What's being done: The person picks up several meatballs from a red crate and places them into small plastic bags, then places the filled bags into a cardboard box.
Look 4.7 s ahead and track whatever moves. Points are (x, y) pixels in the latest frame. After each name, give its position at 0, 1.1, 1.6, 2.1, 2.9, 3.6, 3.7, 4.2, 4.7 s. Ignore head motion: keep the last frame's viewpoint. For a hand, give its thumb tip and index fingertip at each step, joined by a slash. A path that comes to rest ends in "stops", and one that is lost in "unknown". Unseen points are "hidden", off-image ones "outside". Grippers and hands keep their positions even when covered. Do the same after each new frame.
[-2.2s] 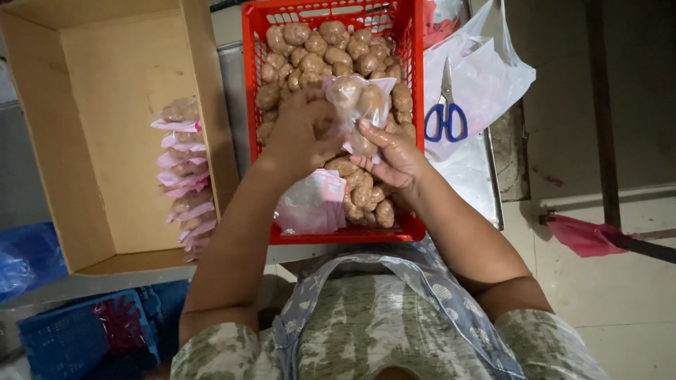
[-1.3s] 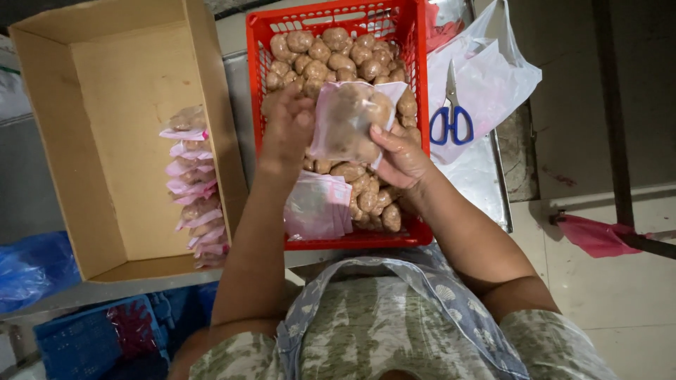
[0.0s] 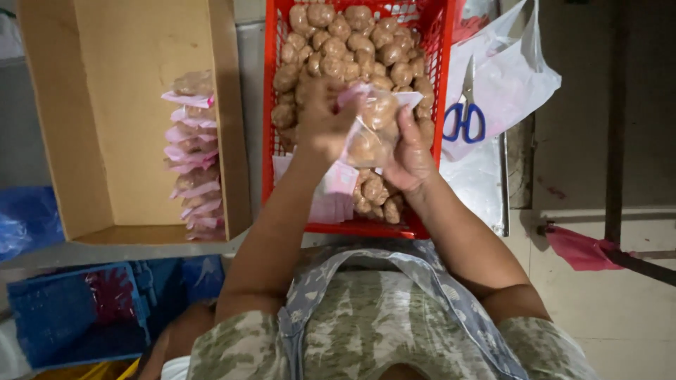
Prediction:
small pink and clear plastic bag: (372, 127) (358, 140) (362, 117) (367, 124) (153, 46) (184, 74) stops
left hand: (359, 95)/(346, 89) (340, 99)/(338, 98) (364, 108)/(341, 104) (359, 104)/(354, 105) (120, 44)/(128, 39) (255, 124)/(254, 112) (284, 160)/(281, 143) (287, 167)/(280, 169) (291, 182)/(285, 164)
right hand: (404, 107)/(373, 101) (383, 113)/(354, 118) (367, 116)/(367, 107) (386, 94)/(363, 102) (411, 96)/(432, 67) (398, 104)/(405, 88) (383, 120)/(386, 106) (329, 171)/(327, 143) (322, 173)/(325, 169)

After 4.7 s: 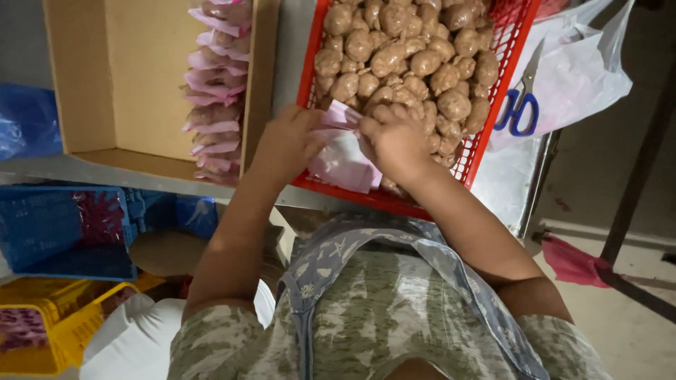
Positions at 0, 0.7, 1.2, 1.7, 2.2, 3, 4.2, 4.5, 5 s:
small pink and clear plastic bag: (343, 153) (334, 79) (349, 158) (365, 143) (416, 108) (485, 109) (473, 122) (481, 122) (462, 81)
handful of brown meatballs: hidden hidden hidden hidden hidden hidden (381, 48) (390, 31) (449, 33)
left hand: (323, 139)/(321, 118) (295, 88)/(291, 82) (325, 139)/(327, 137) (330, 118)/(349, 115) (403, 145)/(397, 120) (475, 136)/(457, 98) (387, 61)/(375, 58) (388, 30)/(380, 40) (446, 51)/(438, 47)
right hand: (359, 137)/(363, 133) (419, 110)/(375, 140) (378, 139)/(370, 128) (388, 130)/(383, 117) (413, 114)/(416, 106) (487, 109)/(501, 89) (490, 98)/(489, 100) (499, 94)/(499, 105) (484, 54)/(486, 41)

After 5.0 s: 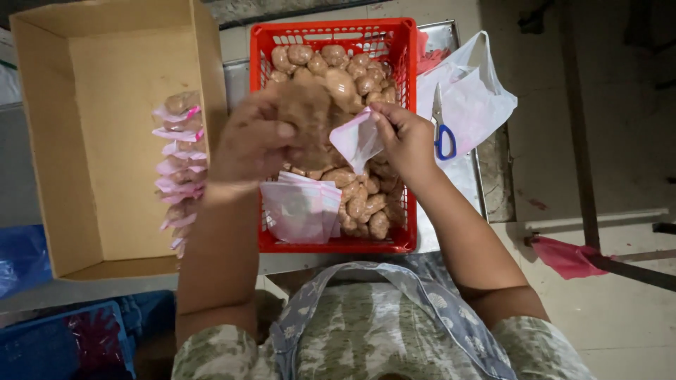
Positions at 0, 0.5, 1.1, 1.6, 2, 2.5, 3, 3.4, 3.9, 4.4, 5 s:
small pink and clear plastic bag: (357, 139) (362, 134) (395, 117) (426, 102) (422, 94) (403, 125) (366, 131) (383, 135) (368, 132) (363, 134) (363, 137)
handful of brown meatballs: (304, 121) (347, 156) (378, 131) (404, 110) (425, 93) (392, 115) (368, 130) (383, 135) (368, 132) (365, 134) (363, 137)
left hand: (305, 134)/(304, 131) (344, 167)/(341, 162) (367, 151)/(372, 137) unknown
right hand: (375, 114)/(373, 105) (378, 108)/(373, 102) (387, 129)/(381, 132) (389, 135)/(388, 123) (403, 144)/(402, 113) (397, 151)/(401, 133) (364, 161)/(372, 123) (381, 143)/(382, 135) (368, 139)/(366, 134) (369, 140)/(356, 139) (386, 132)/(362, 133)

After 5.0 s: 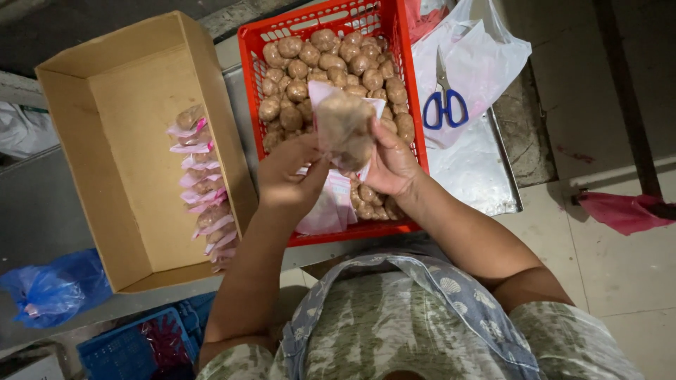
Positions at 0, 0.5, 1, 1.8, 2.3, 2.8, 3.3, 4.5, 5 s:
small pink and clear plastic bag: (344, 129) (341, 136) (352, 142) (365, 139) (243, 143) (152, 98) (185, 98) hidden hidden
small pink and clear plastic bag: hidden hidden hidden hidden hidden hidden hidden (311, 194) (280, 199)
handful of brown meatballs: (344, 129) (343, 138) (352, 144) (368, 148) (246, 147) (155, 97) hidden hidden hidden
left hand: (332, 157)/(325, 155) (321, 121)/(313, 117) (335, 130)/(325, 139) (359, 129)/(348, 135) (212, 131)/(220, 138) (121, 104)/(131, 96) (185, 118)/(188, 115) (274, 184)/(278, 179) (257, 192)/(267, 188)
right hand: (370, 118)/(347, 123) (376, 117)/(340, 116) (362, 117)/(327, 117) (379, 127)/(359, 132) (362, 124)/(366, 85) (376, 111)/(382, 79) (375, 106)/(378, 84) (337, 161)/(332, 146) (316, 162)/(312, 159)

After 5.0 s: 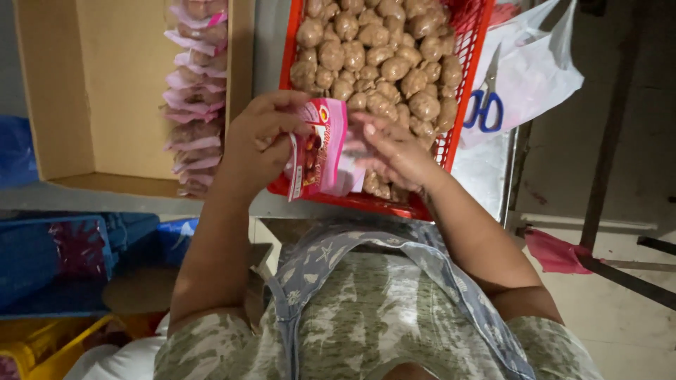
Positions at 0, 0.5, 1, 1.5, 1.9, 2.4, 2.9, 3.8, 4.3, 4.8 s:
small pink and clear plastic bag: (319, 148) (337, 154) (394, 113) (430, 129) (504, 109) (489, 110) (490, 84) (448, 34) (436, 37) (420, 58)
handful of brown meatballs: hidden hidden hidden hidden hidden hidden (370, 56) (440, 47) (408, 66) (390, 74)
left hand: (295, 131)/(311, 130) (298, 134)/(309, 133) (362, 151)/(360, 129) (411, 125)/(406, 126) (345, 56)/(343, 41) (375, 55)/(350, 33) (370, 65)/(360, 66) (424, 59)/(437, 66) (409, 78)/(395, 96) (389, 110)/(396, 75)
right hand: (363, 121)/(350, 115) (363, 142)/(353, 130) (390, 123)/(394, 120) (447, 115)/(452, 117) (537, 96)/(533, 78) (520, 84)/(511, 76) (519, 56)/(511, 43) (467, 18)/outside (416, 45)/(410, 37) (398, 73)/(393, 62)

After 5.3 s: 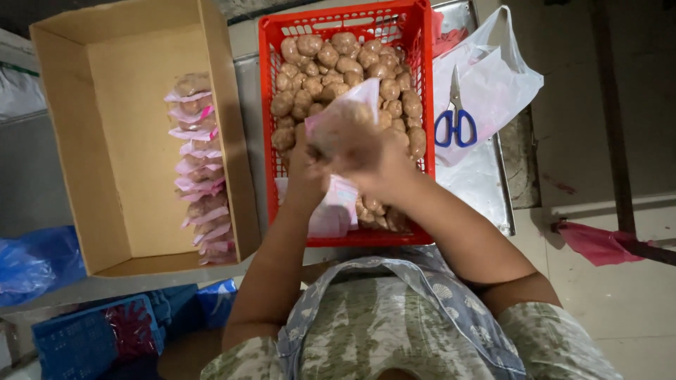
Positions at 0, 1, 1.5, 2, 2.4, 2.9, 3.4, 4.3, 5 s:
small pink and clear plastic bag: (344, 121) (363, 132) (361, 132) (365, 137) (364, 137) (368, 139) (360, 149) (352, 156) (357, 152)
handful of brown meatballs: (346, 132) (351, 134) (358, 134) (363, 137) (362, 137) (368, 139) (358, 153) (352, 159) (358, 157)
left hand: (337, 139)/(336, 124) (335, 161)/(331, 122) (338, 156)/(354, 138) (337, 163)/(339, 156) (341, 157)/(332, 144) (341, 157)/(327, 153) (346, 130)/(339, 121) (321, 138)/(325, 120) (333, 153)/(331, 146)
right hand: (339, 151)/(346, 144) (362, 145)/(361, 134) (362, 147)/(356, 136) (371, 129)/(362, 128) (368, 128)/(359, 131) (397, 119)/(356, 118) (387, 129)/(347, 126) (383, 129)/(336, 134) (389, 132)/(346, 134)

